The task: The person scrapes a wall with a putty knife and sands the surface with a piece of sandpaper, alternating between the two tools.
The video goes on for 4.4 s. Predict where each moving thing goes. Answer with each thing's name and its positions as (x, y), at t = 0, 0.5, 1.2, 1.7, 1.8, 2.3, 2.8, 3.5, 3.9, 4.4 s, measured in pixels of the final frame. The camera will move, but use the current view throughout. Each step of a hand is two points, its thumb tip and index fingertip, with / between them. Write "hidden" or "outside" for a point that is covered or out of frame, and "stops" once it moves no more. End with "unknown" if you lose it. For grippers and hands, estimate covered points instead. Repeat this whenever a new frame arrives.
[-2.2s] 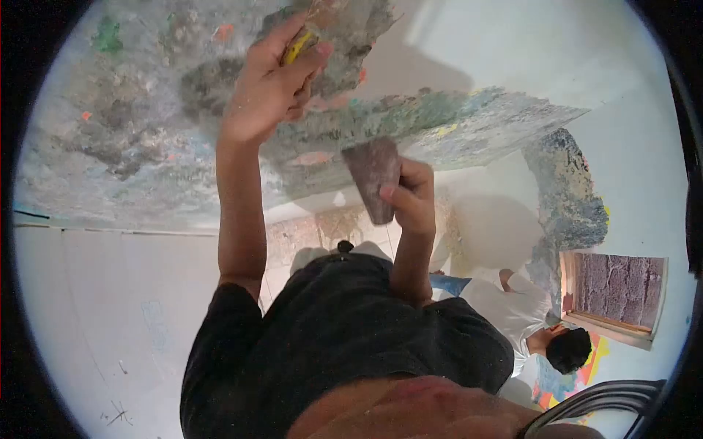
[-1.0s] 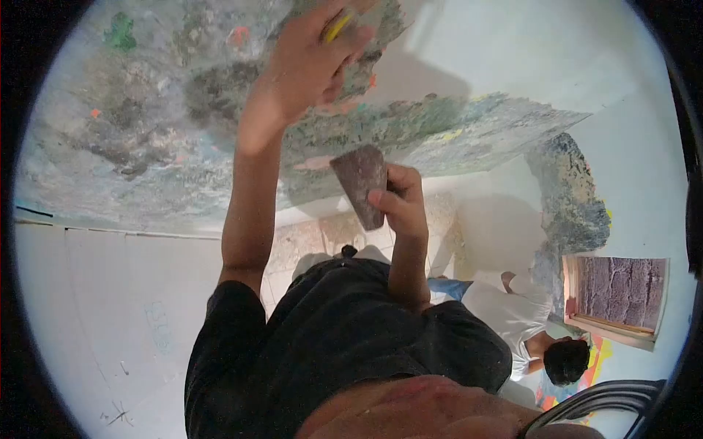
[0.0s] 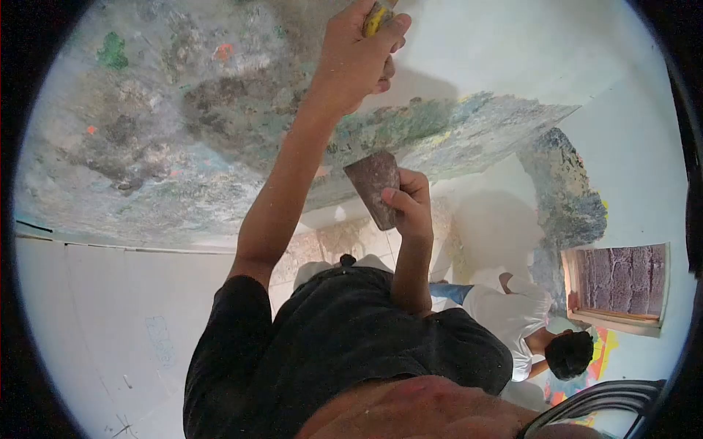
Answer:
yellow-handled putty knife: (383, 5) (347, 71) (340, 136) (360, 145) (393, 128) (429, 33) (419, 33) (411, 28) (410, 28) (387, 17)
folded brown sandpaper: (375, 187) (383, 194) (348, 189) (324, 187) (315, 191) (298, 206) (296, 208) (298, 210) (303, 218) (304, 221)
left hand: (411, 23)/(403, 1) (362, 97)/(362, 84) (347, 150)/(345, 138) (335, 171)/(330, 144) (324, 173)/(320, 146) (305, 188)/(307, 165) (304, 191)/(304, 165) (290, 191)/(291, 191) (294, 196)/(294, 194) (297, 202)/(297, 196)
right hand: (384, 193)/(378, 192) (394, 190)/(390, 200) (348, 178)/(347, 149) (360, 172)/(366, 149) (383, 151)/(386, 129) (424, 47)/(428, 20) (415, 43)/(418, 19) (408, 40)/(412, 22) (407, 33)/(409, 19) (381, 25)/(386, 7)

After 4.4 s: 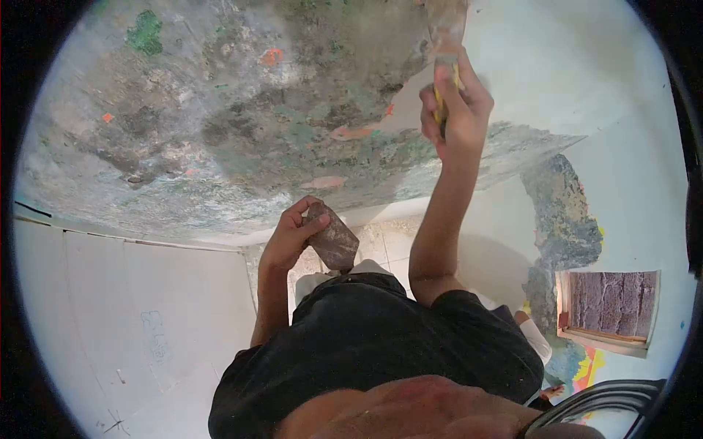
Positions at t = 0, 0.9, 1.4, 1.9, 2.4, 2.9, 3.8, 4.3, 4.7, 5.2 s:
yellow-handled putty knife: (446, 55) (438, 66) (442, 58) (456, 69) (460, 68) (443, 57) (427, 62) (441, 51) (436, 69) (446, 62)
folded brown sandpaper: (332, 236) (325, 227) (314, 228) (320, 228) (320, 225) (304, 213) (303, 205) (296, 205) (301, 202) (309, 205)
left hand: (327, 218)/(325, 211) (313, 212)/(308, 201) (301, 219)/(298, 208) (307, 216)/(303, 205) (309, 213)/(305, 200) (292, 200)/(291, 187) (294, 190)/(291, 181) (289, 190)/(288, 180) (293, 192)/(288, 179) (300, 209)/(286, 195)
right hand: (443, 65)/(443, 42) (433, 72)/(436, 51) (432, 73)/(439, 51) (452, 78)/(452, 58) (453, 78)/(455, 58) (439, 60)/(441, 40) (423, 59)/(426, 42) (437, 53)/(440, 34) (431, 76)/(435, 56) (439, 69)/(444, 51)

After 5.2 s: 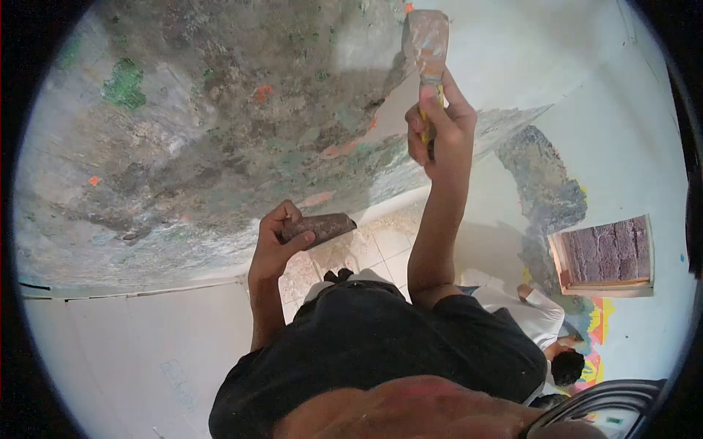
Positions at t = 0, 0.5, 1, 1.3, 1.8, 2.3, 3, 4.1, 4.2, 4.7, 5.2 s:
yellow-handled putty knife: (431, 79) (432, 75) (433, 79) (429, 91) (431, 83) (426, 59) (422, 61) (434, 38) (454, 17) (490, 19) outside
folded brown sandpaper: (319, 229) (324, 229) (323, 221) (354, 229) (323, 223) (306, 213) (295, 207) (281, 217) (278, 220) (271, 231) (280, 227)
left hand: (311, 235)/(295, 225) (314, 217)/(309, 203) (316, 207)/(312, 193) (359, 247)/(348, 208) (327, 240)/(320, 215) (312, 228)/(307, 216) (299, 225)/(296, 204) (286, 236)/(280, 211) (283, 237)/(277, 211) (276, 244)/(271, 228) (285, 241)/(282, 229)
right hand: (428, 88)/(426, 66) (425, 90)/(428, 65) (429, 89)/(429, 64) (424, 105)/(425, 78) (427, 92)/(425, 64) (423, 71)/(421, 43) (417, 65)/(419, 41) (425, 44)/(430, 20) (442, 24)/(446, 2) (470, 25)/outside (411, 22)/outside

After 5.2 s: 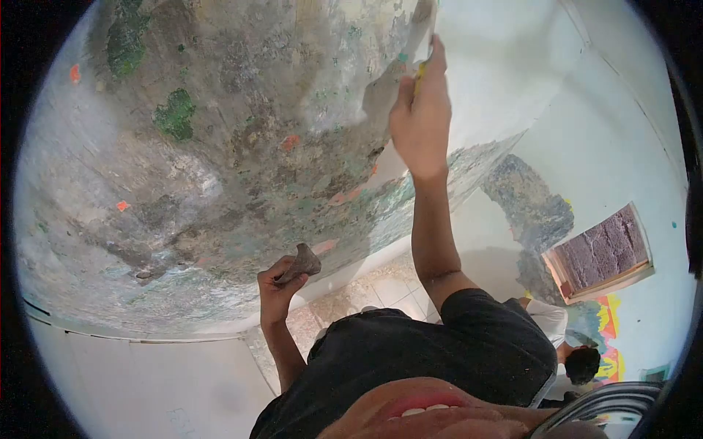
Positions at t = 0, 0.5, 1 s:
yellow-handled putty knife: (426, 57) (415, 70) (446, 66)
right hand: (409, 82)/(437, 45) (405, 89)/(432, 51) (431, 76)/(452, 46)

